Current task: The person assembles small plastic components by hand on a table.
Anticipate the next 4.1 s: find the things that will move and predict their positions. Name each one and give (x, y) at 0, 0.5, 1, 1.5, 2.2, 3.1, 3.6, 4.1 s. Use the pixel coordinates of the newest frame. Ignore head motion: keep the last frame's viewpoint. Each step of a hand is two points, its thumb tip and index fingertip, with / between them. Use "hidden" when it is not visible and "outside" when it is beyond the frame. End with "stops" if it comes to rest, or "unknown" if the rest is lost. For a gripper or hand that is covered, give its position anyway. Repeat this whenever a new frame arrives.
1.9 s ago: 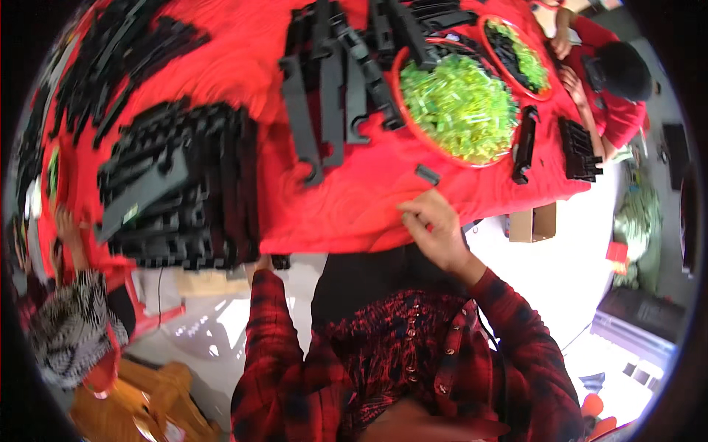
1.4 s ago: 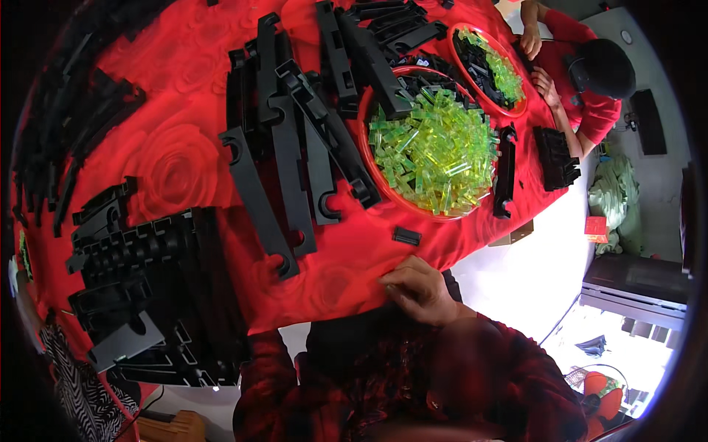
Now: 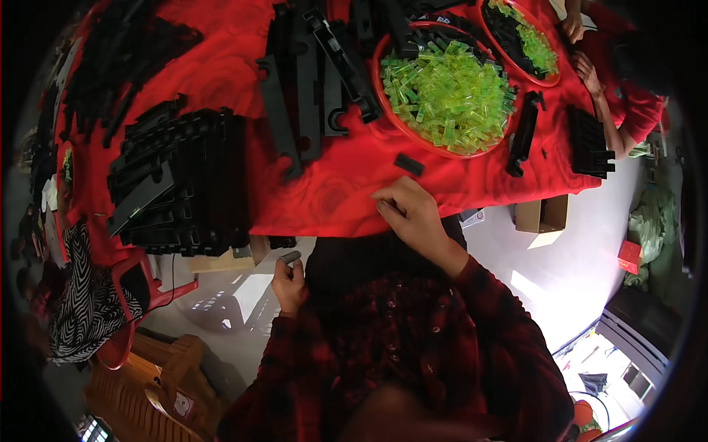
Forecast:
long black plastic bracket: (343, 64) (343, 64) (339, 49) (343, 148) (373, 158) (375, 162) stops
left hand: (295, 260)/(293, 258) (356, 81)/(318, 82) (350, 70)/(313, 67) (337, 154)/(352, 130) (359, 150)/(380, 145) (350, 146)/(383, 146) (339, 146)/(382, 146) (343, 150)/(383, 149)
right hand: (382, 205)/(378, 198) (381, 207)/(378, 198) (384, 209)/(379, 198) (429, 168)/(427, 153) (457, 114)/(450, 96) (401, 143)/(398, 129) (375, 151)/(377, 145) (381, 154)/(381, 151)

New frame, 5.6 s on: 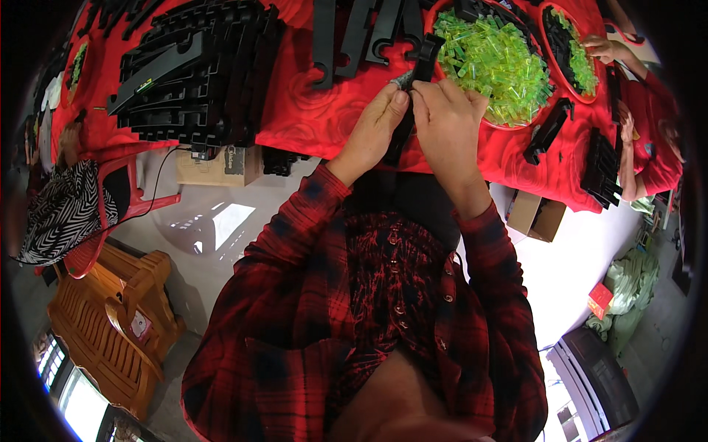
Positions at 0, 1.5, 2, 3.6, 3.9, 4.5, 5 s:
left hand: (402, 91)/(416, 95) (413, 127)/(415, 91) (415, 127)/(415, 94) (405, 119)/(410, 92) (411, 120)/(416, 93) (403, 118)/(411, 93) (401, 107)/(411, 95)
right hand: (417, 96)/(416, 85) (426, 95)/(428, 90) (424, 96)/(426, 94) (410, 95)/(420, 95) (414, 99)/(422, 104) (412, 111)/(421, 104) (411, 114)/(418, 107)

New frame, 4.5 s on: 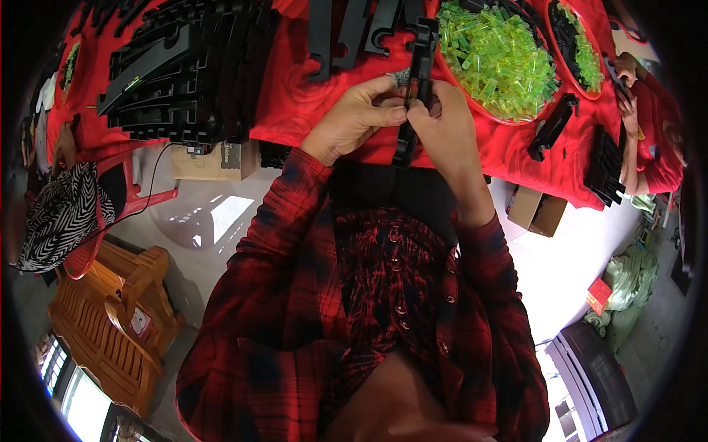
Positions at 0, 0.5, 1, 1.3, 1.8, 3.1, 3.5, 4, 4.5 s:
long black plastic bracket: (416, 92) (416, 94) (416, 97) (414, 97) (419, 100) (399, 101) (412, 100) (418, 107) (416, 108)
small translucent green vial: (414, 90) (414, 93) hidden hidden hidden (398, 101) hidden hidden hidden
left hand: (405, 110)/(413, 85) (402, 99)/(413, 86) (407, 99)/(416, 90) (400, 88)/(412, 82) (404, 100)/(416, 94) (378, 96)/(407, 83) (389, 98)/(411, 80) (401, 110)/(429, 98) (407, 106)/(425, 98)
right hand: (414, 104)/(423, 96) (412, 106)/(420, 99) (407, 106)/(418, 104) (408, 100)/(417, 101) (417, 94)/(421, 95) (439, 111)/(427, 99) (416, 116)/(446, 84) (412, 120)/(416, 105) (417, 106)/(417, 104)

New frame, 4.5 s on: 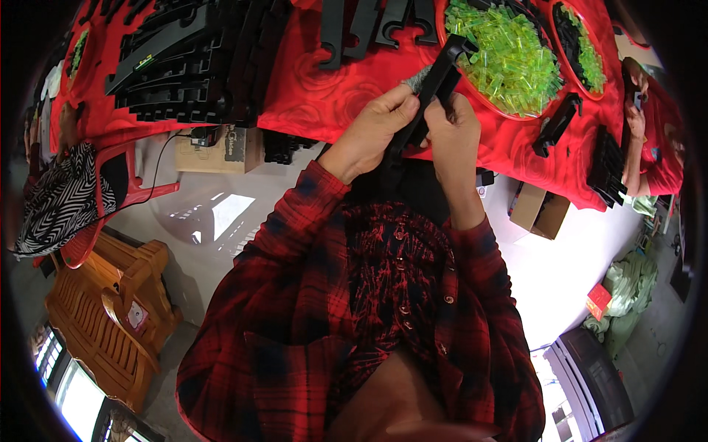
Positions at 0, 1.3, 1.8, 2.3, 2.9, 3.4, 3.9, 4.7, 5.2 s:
long black plastic bracket: (425, 99) (394, 105) (388, 128) (381, 146) (379, 159) (386, 167) (381, 166) (386, 174) (392, 175)
small translucent green vial: hidden (392, 105) (385, 126) (380, 144) hidden hidden hidden hidden hidden
small black plastic clip: hidden (439, 98) (439, 105) (441, 103) (433, 174) (418, 190) (417, 192) (421, 192) (433, 184)
left hand: (416, 96)/(434, 91) (375, 89)/(401, 101) (368, 112)/(400, 120) (360, 130)/(399, 139) (405, 180)/(400, 150) (411, 189)/(408, 159) (406, 185)/(401, 156) (387, 162)/(410, 172) (392, 169)/(411, 172)
right hand: (426, 98)/(426, 97) (438, 109)/(448, 104) (440, 111)/(451, 111) (449, 108)/(456, 110) (443, 174)/(432, 178) (432, 187)/(420, 186) (436, 194)/(425, 183) (435, 206)/(435, 188) (447, 196)/(439, 180)

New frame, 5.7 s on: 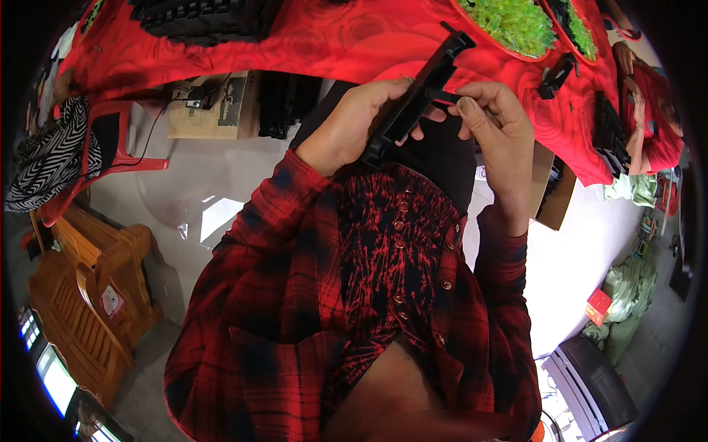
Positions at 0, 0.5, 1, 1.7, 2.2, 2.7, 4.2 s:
long black plastic bracket: (417, 98) (423, 108) (424, 111) stops
small black plastic clip: (444, 97) (422, 105) (427, 109) (443, 96) (425, 113) hidden hidden
left hand: (398, 76)/(433, 91) (408, 92)/(435, 103) (410, 95)/(437, 105) (410, 93)/(440, 107) (411, 99)/(436, 114) (430, 102)/(441, 122) (418, 99)/(433, 117)
right hand: (464, 100)/(460, 89) (442, 94)/(437, 91) (443, 93)/(437, 88) (456, 87)/(448, 82) (437, 100)/(438, 80) (444, 97)/(448, 78) (448, 95)/(449, 73)

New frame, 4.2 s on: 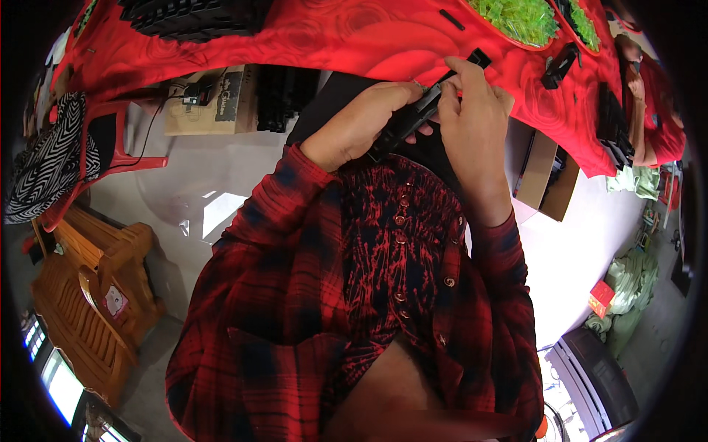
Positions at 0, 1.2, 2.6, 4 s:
long black plastic bracket: (427, 105) (433, 108) (434, 114) (437, 118)
left hand: (418, 89)/(434, 107) (420, 91)/(439, 111) (437, 103)/(446, 115) (426, 81)/(445, 115)
right hand: (450, 85)/(449, 62) (450, 96)/(453, 63) (443, 107)/(450, 77) (458, 99)/(460, 78)

